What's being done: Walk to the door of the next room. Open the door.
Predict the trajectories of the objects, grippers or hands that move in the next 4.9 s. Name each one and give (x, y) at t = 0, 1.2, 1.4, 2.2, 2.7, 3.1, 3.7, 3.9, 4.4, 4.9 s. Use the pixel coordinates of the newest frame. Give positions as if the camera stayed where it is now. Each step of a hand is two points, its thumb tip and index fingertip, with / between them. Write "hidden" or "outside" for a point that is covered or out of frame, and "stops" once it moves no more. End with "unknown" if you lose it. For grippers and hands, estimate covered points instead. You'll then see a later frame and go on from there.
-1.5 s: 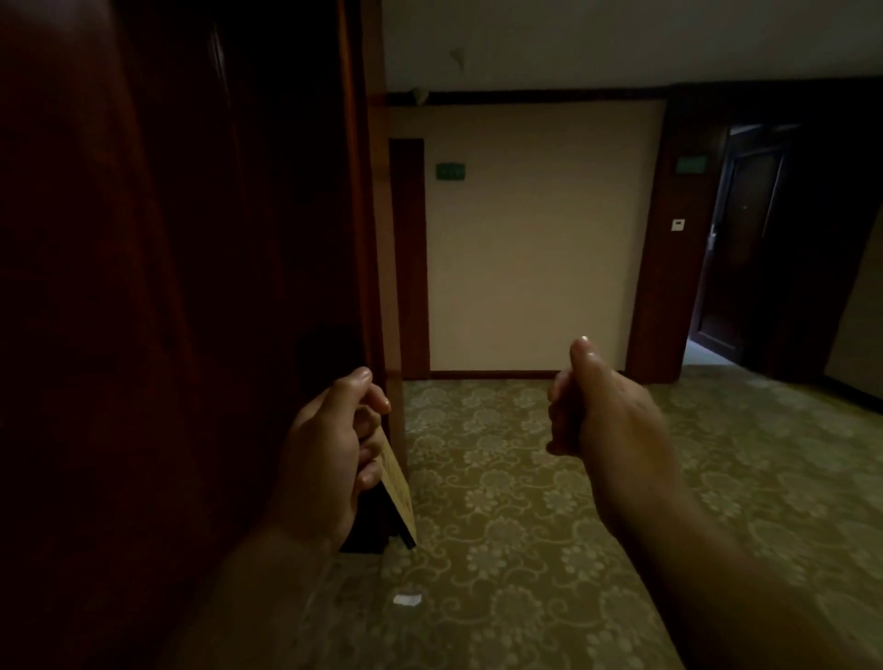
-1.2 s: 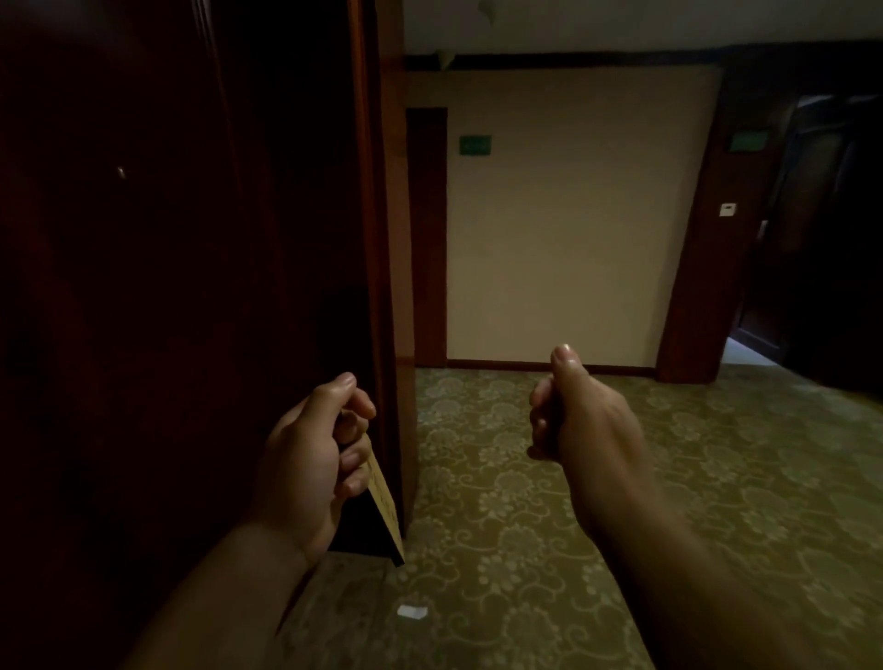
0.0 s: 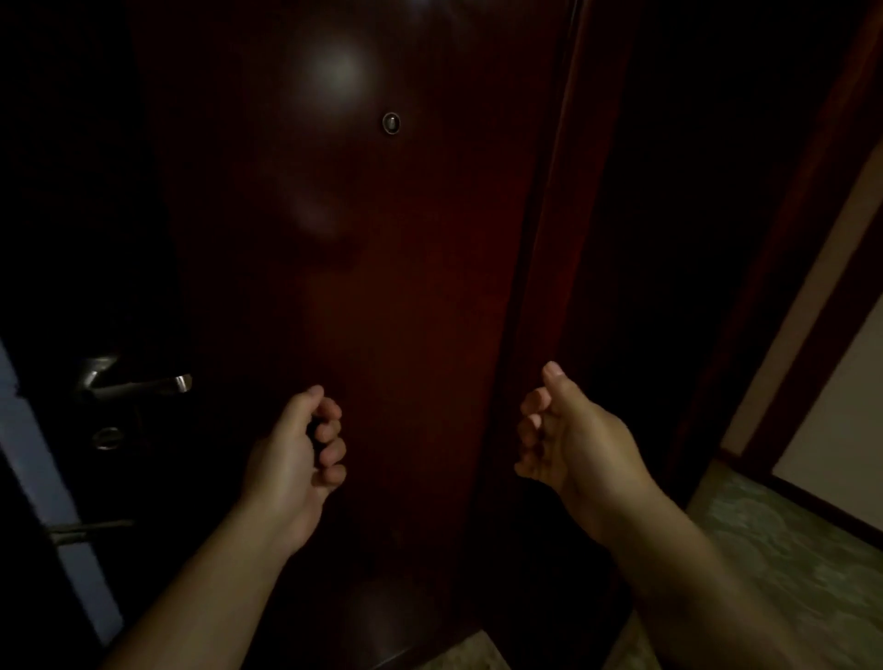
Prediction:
dark red wooden door: (324, 318) (303, 309) (304, 297) (282, 275) (274, 266) (296, 241) (351, 235) (365, 237) (387, 252) (398, 255)
wooden do-not-disturb door tag: hidden hidden hidden (223, 371) (212, 349) (235, 312) (290, 281) (304, 273) (313, 266) (324, 262)
right hand: (547, 364)/(534, 416) (307, 310)/(274, 346) (302, 302)/(277, 332) (223, 306)/(215, 300) (234, 270)/(238, 276) (269, 252)/(269, 257) (323, 242)/(324, 247) (337, 241)/(337, 245) (357, 239)/(358, 244) (366, 241)/(369, 245)

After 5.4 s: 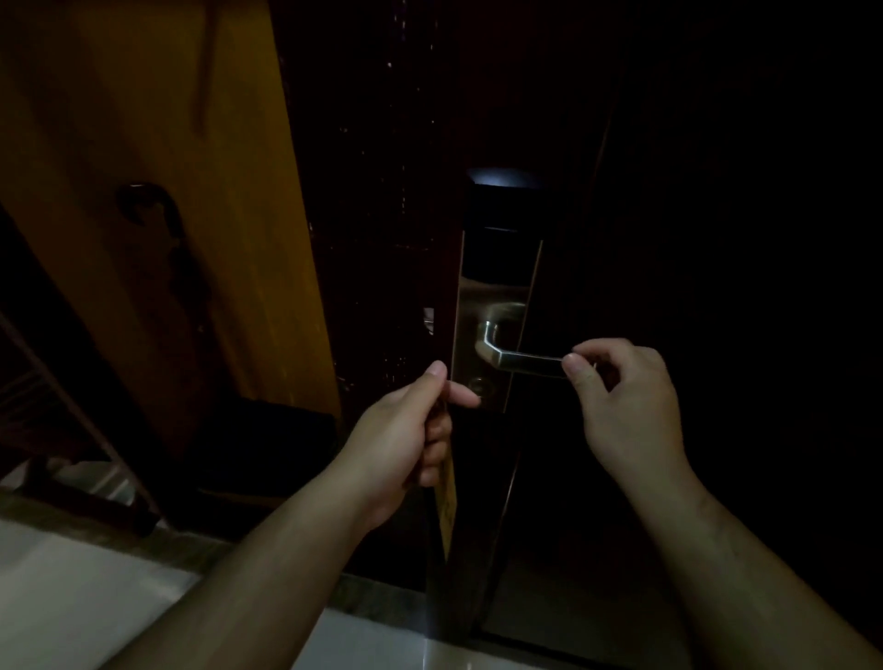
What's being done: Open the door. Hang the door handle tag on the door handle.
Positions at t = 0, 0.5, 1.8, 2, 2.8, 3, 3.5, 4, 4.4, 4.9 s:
dark red wooden door: (655, 345) (690, 353) (690, 353) (690, 353) (690, 353) (690, 353) (690, 353) (690, 353) (688, 345) (674, 351)
wooden do-not-disturb door tag: (447, 483) (486, 482) (610, 433) (605, 432) (506, 434) (491, 424) (483, 405) stops
wooden door tag: hidden hidden (456, 487) (477, 468) (428, 465) (402, 459) (408, 468) (414, 477) (462, 486) (529, 486)
left hand: (442, 362)/(481, 398) (440, 345)/(481, 383) (453, 344)/(496, 367) (452, 342)/(490, 368) (407, 350)/(440, 374) (390, 346)/(422, 369) (403, 352)/(429, 376) (449, 367)/(483, 394) (494, 360)/(518, 378) (499, 342)/(519, 364)
right hand: (569, 359)/(574, 345) (500, 494)/(524, 420) (585, 461)/(636, 378) (580, 458)/(626, 380) (485, 459)/(514, 380) (465, 444)/(506, 380) (496, 402)/(496, 409) (531, 427)/(581, 388) (596, 382)/(607, 347) (588, 368)/(577, 369)

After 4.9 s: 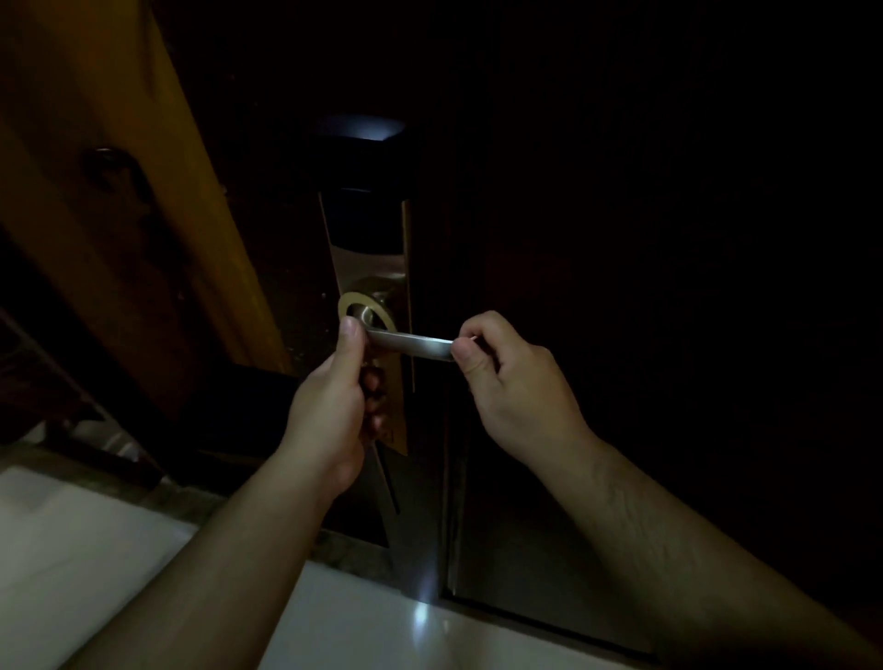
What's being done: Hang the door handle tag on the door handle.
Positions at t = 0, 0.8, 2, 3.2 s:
dark red wooden door: (607, 325) (596, 302) (556, 358) outside
wooden door tag: (382, 470) (372, 459) outside hidden
left hand: (353, 314)/(395, 338) (372, 314)/(390, 346) (317, 523)/(342, 566) unknown
right hand: (458, 344)/(451, 345) (456, 348)/(451, 354) (510, 541)/(501, 564) unknown

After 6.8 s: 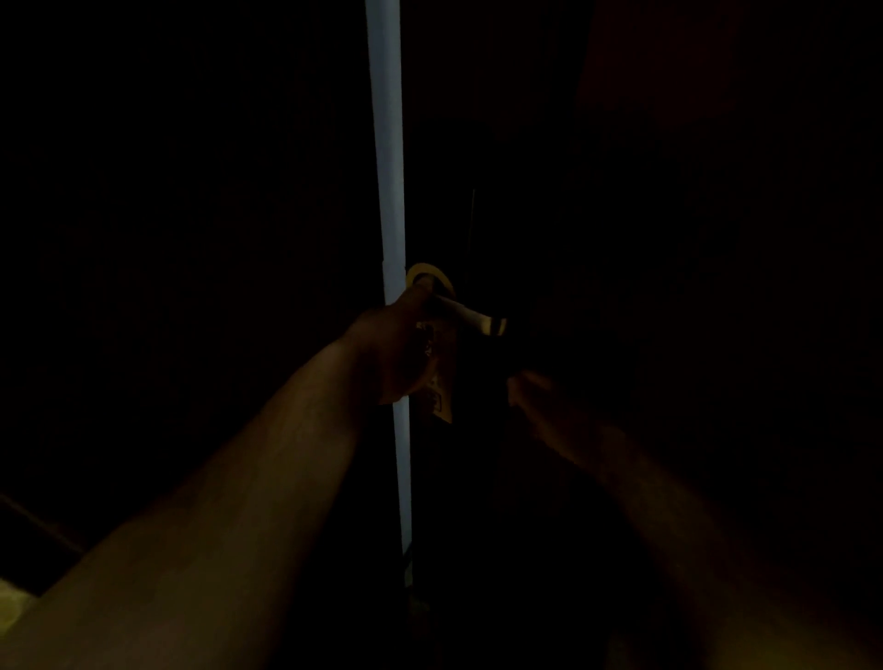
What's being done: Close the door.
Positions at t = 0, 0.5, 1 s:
dark red wooden door: (635, 325) (654, 326) (670, 335)
right hand: (517, 364)/(499, 376) (512, 325)/(502, 320) (507, 317)/(499, 328)

